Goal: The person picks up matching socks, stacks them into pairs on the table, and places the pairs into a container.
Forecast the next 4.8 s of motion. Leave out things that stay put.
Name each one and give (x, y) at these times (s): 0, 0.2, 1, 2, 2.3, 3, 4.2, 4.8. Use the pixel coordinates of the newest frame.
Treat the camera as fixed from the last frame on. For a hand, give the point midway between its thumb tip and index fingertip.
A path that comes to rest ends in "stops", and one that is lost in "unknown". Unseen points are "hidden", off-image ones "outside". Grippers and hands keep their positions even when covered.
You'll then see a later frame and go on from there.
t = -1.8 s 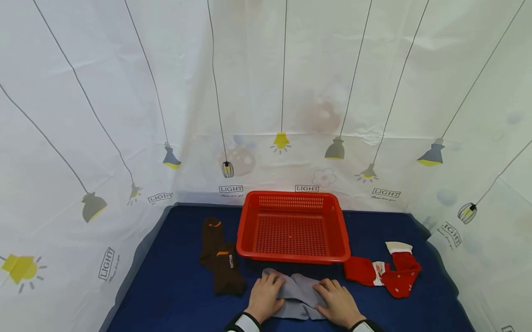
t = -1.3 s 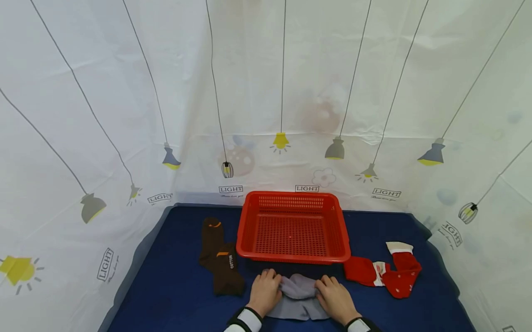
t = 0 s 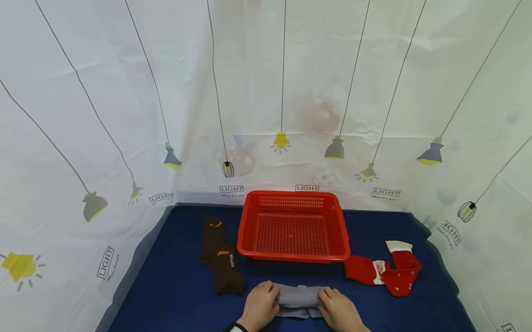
left hand: (277, 294) (279, 294) (276, 302) (271, 293) (270, 291) (269, 294) (268, 293) (268, 281)
right hand: (317, 301) (314, 301) (312, 296) (313, 296) (314, 295) (318, 296) (319, 295) (317, 281)

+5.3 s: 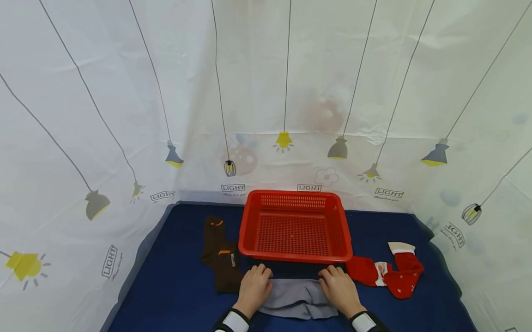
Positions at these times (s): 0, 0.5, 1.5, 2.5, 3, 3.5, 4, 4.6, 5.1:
left hand: (270, 274) (269, 290) (270, 292) (267, 286) (265, 292) (265, 294) (267, 289) (265, 289) (264, 293)
right hand: (318, 274) (325, 288) (323, 287) (326, 281) (326, 290) (326, 295) (331, 290) (328, 290) (327, 295)

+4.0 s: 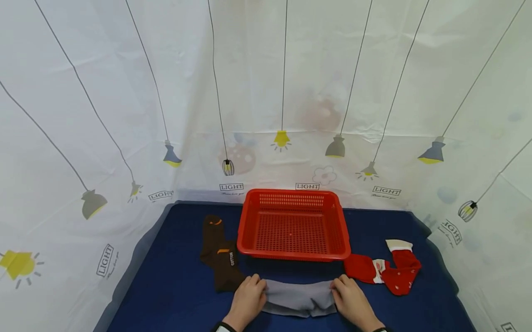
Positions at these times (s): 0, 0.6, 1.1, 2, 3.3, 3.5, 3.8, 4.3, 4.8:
pair of grey socks: (298, 298) (297, 298) (296, 298) (294, 298) (295, 294) (295, 289) (296, 284) (296, 272) (295, 253)
left hand: (265, 287) (264, 288) (263, 292) (262, 292) (262, 287) (262, 285) (261, 279) (261, 265) (262, 246)
right hand: (329, 288) (326, 288) (326, 293) (322, 292) (324, 289) (325, 285) (327, 280) (328, 266) (326, 246)

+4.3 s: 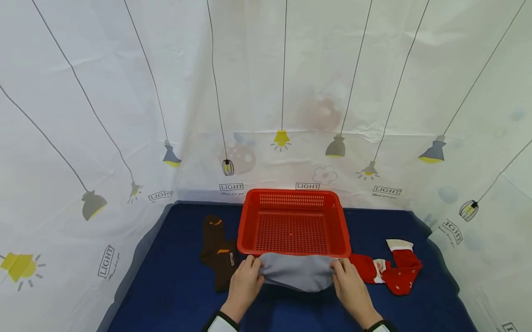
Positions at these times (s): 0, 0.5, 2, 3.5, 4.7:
pair of grey socks: (297, 272) (296, 253) (294, 226) (293, 236) (289, 236)
left hand: (261, 265) (263, 247) (271, 217) (270, 219) (278, 238)
right hand: (329, 266) (327, 246) (315, 217) (313, 226) (305, 237)

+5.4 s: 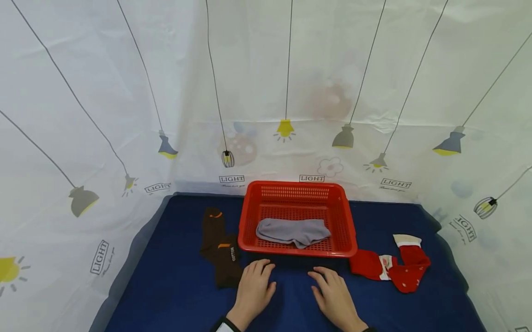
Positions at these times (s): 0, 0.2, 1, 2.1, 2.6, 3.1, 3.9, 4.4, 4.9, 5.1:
brown sock with white lettering: (228, 265) (228, 265) (228, 265) (228, 261) (228, 261) (232, 271) (259, 281) (279, 283) (295, 283) (296, 283)
left hand: (274, 268) (271, 274) (247, 261) (240, 263) (240, 263) (243, 266) (271, 278) (288, 279) (303, 277) (305, 276)
right hand: (309, 275) (308, 278) (309, 285) (313, 286) (312, 288) (312, 286) (314, 282) (316, 282) stops

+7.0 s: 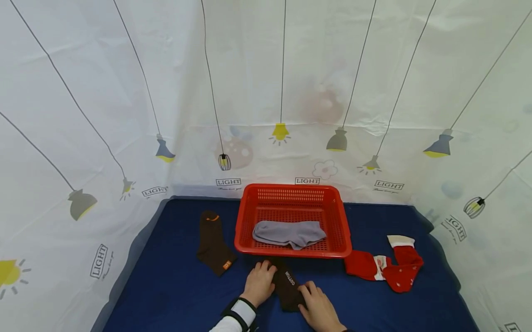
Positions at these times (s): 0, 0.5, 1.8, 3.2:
left hand: (274, 272) (274, 278) (265, 276) (260, 281)
right hand: (297, 294) (305, 286) (315, 273) (309, 281)

